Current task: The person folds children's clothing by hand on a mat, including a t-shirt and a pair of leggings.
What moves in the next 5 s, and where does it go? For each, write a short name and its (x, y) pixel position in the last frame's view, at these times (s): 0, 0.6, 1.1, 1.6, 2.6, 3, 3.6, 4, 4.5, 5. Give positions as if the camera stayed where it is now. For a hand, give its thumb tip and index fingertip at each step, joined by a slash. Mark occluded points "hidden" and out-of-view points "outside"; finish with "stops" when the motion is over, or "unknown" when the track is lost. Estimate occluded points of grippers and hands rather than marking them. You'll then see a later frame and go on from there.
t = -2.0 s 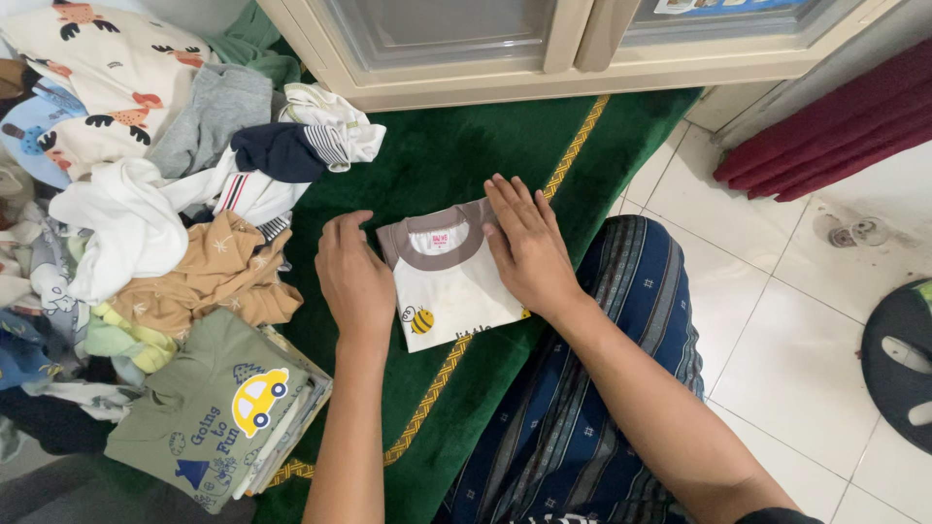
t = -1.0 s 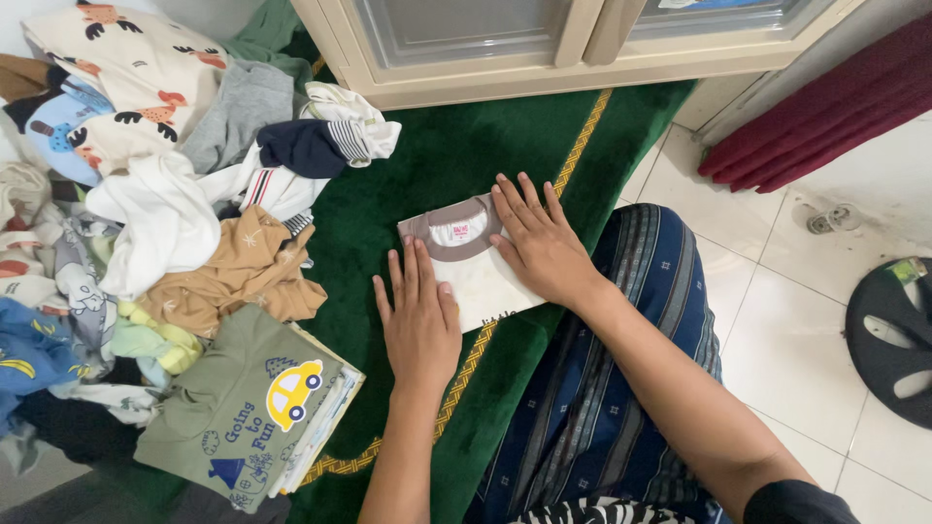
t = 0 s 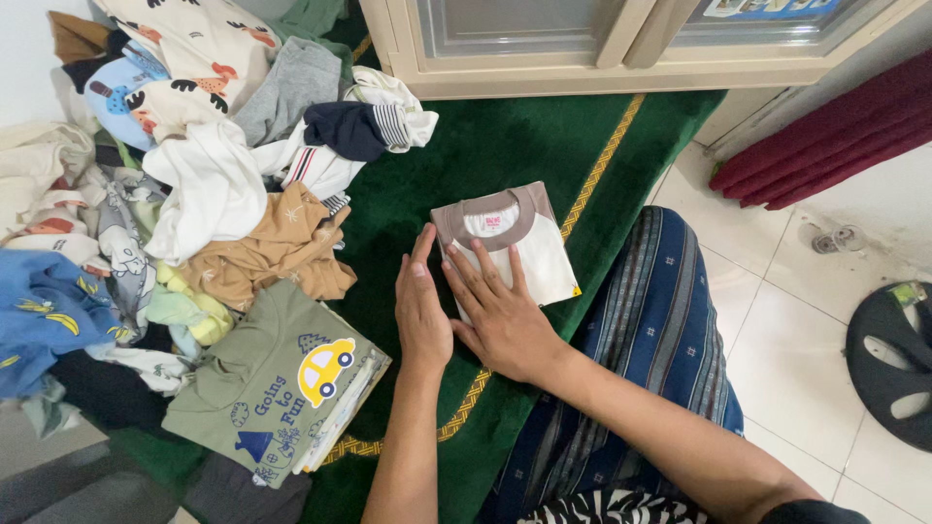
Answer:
left hand: (417, 265)/(433, 226) (408, 264)/(429, 228) (412, 262)/(430, 227) (471, 278)/(451, 235) (482, 283)/(466, 236) (481, 282)/(467, 238) (483, 282)/(467, 237) (482, 281)/(467, 237) (481, 282)/(467, 237) (494, 285)/(467, 235)
right hand: (451, 326)/(448, 261) (432, 289)/(438, 229) (447, 323)/(448, 258) (490, 322)/(489, 263) (524, 282)/(527, 229) (503, 308)/(498, 255) (517, 298)/(511, 248) (516, 299)/(508, 253) stops

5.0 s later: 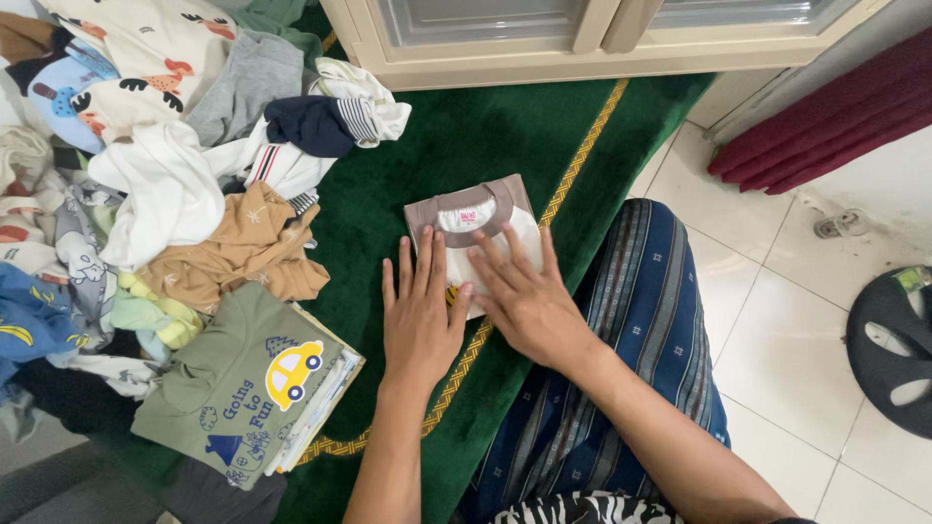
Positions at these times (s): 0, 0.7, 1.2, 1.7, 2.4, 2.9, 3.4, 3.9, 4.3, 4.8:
left hand: (464, 285)/(436, 235) (470, 288)/(437, 236) (455, 280)/(433, 232) (377, 278)/(400, 224) (455, 278)/(434, 232) (453, 280)/(435, 235) (450, 274)/(418, 231) (463, 238)/(428, 190) (416, 218)/(409, 203) (410, 223)/(392, 210)
right hand: (481, 298)/(472, 250) (486, 230)/(501, 173) (490, 295)/(506, 238) (410, 305)/(412, 243) (519, 299)/(518, 241) (513, 211)/(517, 162) (509, 198)/(510, 154) (507, 205)/(507, 162) (506, 197)/(510, 176) (507, 201)/(521, 177)

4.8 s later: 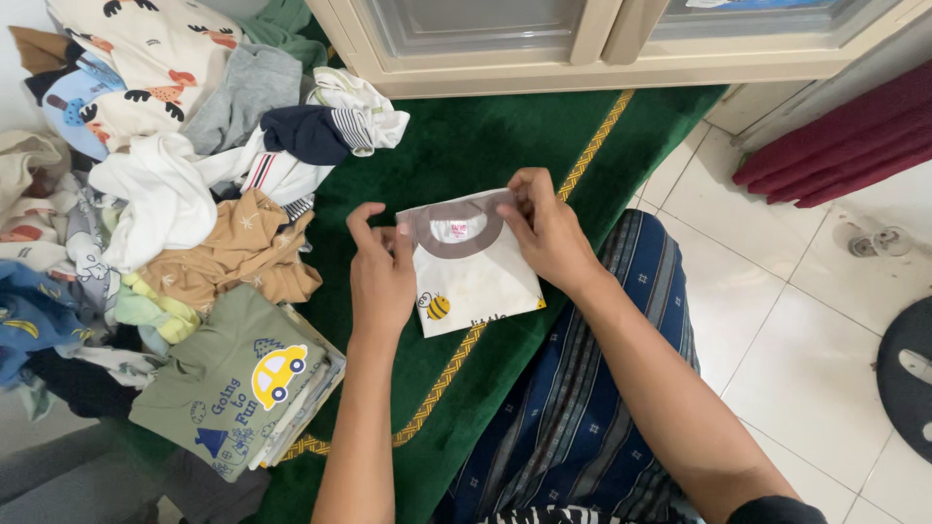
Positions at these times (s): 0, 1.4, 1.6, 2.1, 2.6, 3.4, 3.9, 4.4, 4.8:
white bee t-shirt with brown collar: (469, 262) (298, 359) (226, 373) (204, 376) (214, 380) stops
left hand: (404, 232)/(388, 218) (244, 402)/(201, 365) (172, 428)/(121, 398) (145, 433)/(99, 407) (174, 424)/(123, 396) (320, 378)/(298, 344) (374, 298)/(380, 292) (385, 298)/(383, 297) (373, 298)/(372, 295)
right hand: (501, 213)/(515, 190) (332, 309)/(297, 282) (256, 313)/(221, 292) (235, 319)/(200, 303) (217, 376)/(167, 345) (321, 330)/(294, 322) (370, 248)/(344, 242) (295, 265)/(267, 250) (249, 260)/(232, 242)

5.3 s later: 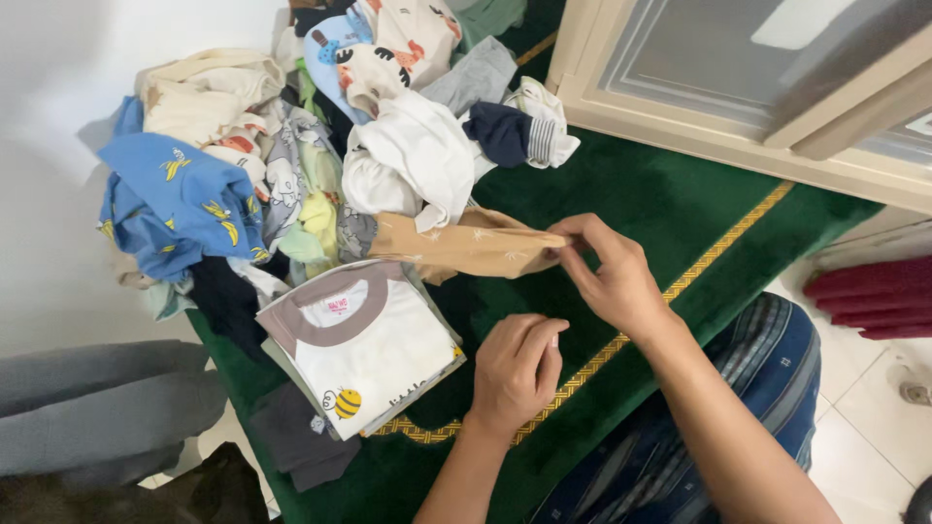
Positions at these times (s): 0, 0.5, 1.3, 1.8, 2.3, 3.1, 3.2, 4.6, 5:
tan palm-print romper: (463, 245) (579, 277) (574, 284) (639, 306) (661, 300) (666, 307) (664, 304) (707, 320) (696, 319)
crumpled plain white garment: (412, 157) (412, 157) (412, 157) (412, 157) (475, 207) stops
left hand: (550, 333)/(560, 321) (531, 318)/(538, 277) (526, 288)/(523, 257) (659, 342)/(671, 324) (531, 239)/(500, 198) (617, 286)/(604, 280) (600, 282)/(590, 276) (632, 302)/(638, 276) (620, 306)/(630, 287)
right hand: (560, 247)/(559, 230) (696, 277)/(694, 271) (625, 327)/(640, 291) (649, 335)/(664, 291) (690, 323)/(698, 281) (703, 329)/(721, 281) (720, 323)/(739, 285) (808, 388)/(798, 367) (834, 367)/(849, 333)

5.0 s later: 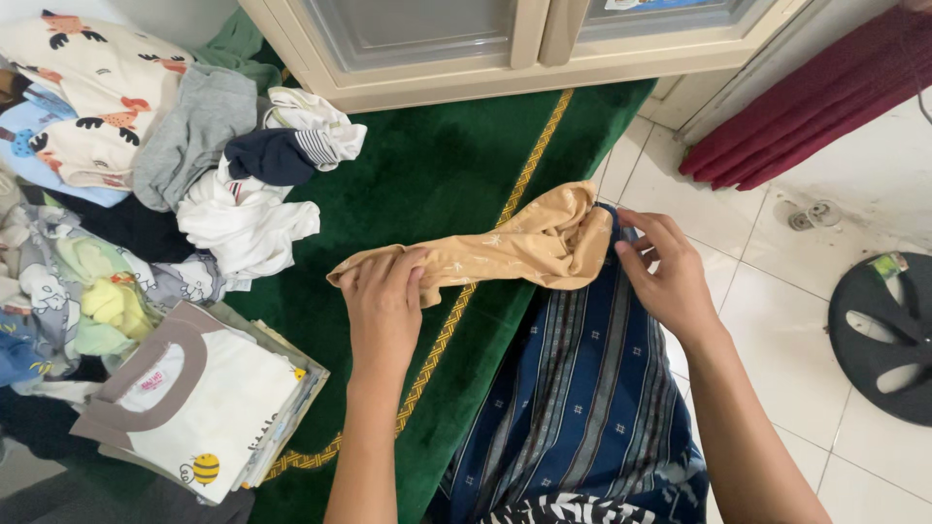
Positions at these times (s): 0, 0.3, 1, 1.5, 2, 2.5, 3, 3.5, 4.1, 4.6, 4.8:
tan palm-print romper: (488, 255) (485, 261) (490, 264) (493, 270) (491, 274) (489, 273) (494, 266) (507, 264) (489, 119) (465, 216) (478, 240)
left hand: (420, 271)/(422, 250) (405, 276)/(410, 257) (384, 296)/(381, 274) (387, 298)/(382, 277) (390, 304)/(387, 284) (391, 306)/(387, 286) (385, 308)/(383, 285) (389, 311)/(385, 297) (322, 174)/(333, 143) (401, 319)/(414, 288) (412, 342)/(422, 312)
right hand: (620, 247)/(619, 213) (607, 249)/(609, 216) (622, 266)/(621, 231) (650, 288)/(636, 224) (594, 320)/(619, 225) (596, 316)/(600, 285) (637, 283)/(635, 273) (645, 255)/(652, 233) (636, 101)/(636, 96) (618, 240)/(604, 231) (641, 260)/(628, 250)

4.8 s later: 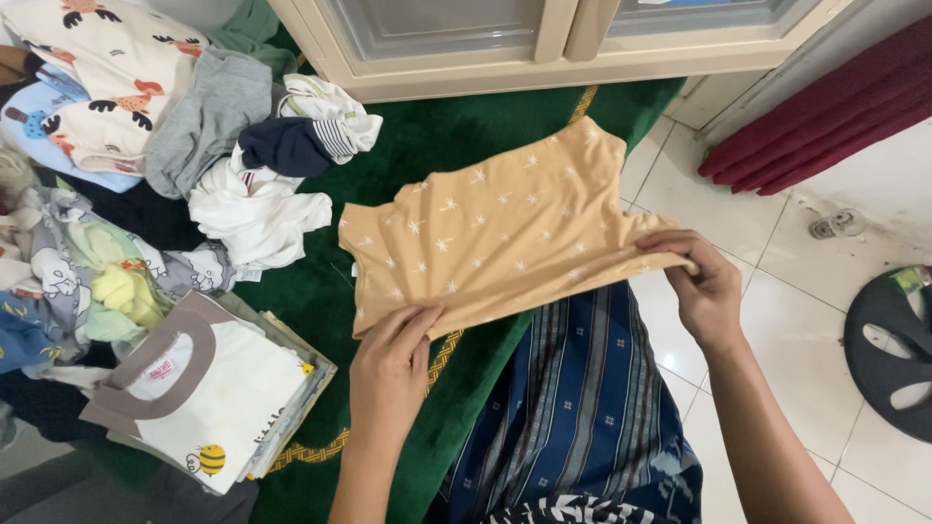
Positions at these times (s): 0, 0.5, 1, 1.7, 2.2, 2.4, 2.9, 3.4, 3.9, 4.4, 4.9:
tan palm-print romper: (495, 236) (493, 253) (495, 250) (498, 243) (493, 240) (491, 234) (480, 242) (475, 242) (469, 245) (483, 243) (483, 245)
left hand: (423, 336)/(435, 306) (382, 294)/(386, 266) (414, 204)/(418, 181) (410, 192)/(403, 191) (399, 196)/(395, 190) (406, 200)/(399, 179) (347, 236)/(331, 222) (341, 232)/(331, 219) (322, 247)/(305, 235) (319, 249)/(306, 235) (401, 235)/(390, 202)
right hand: (661, 265)/(649, 254) (649, 257)/(626, 246) (606, 139)/(587, 124) (602, 127)/(607, 117) (585, 121)/(589, 113) (590, 134)/(583, 119) (420, 209)/(411, 186) (389, 202)/(389, 194) (390, 200)/(382, 188) (397, 199)/(388, 187) (419, 242)/(403, 197)

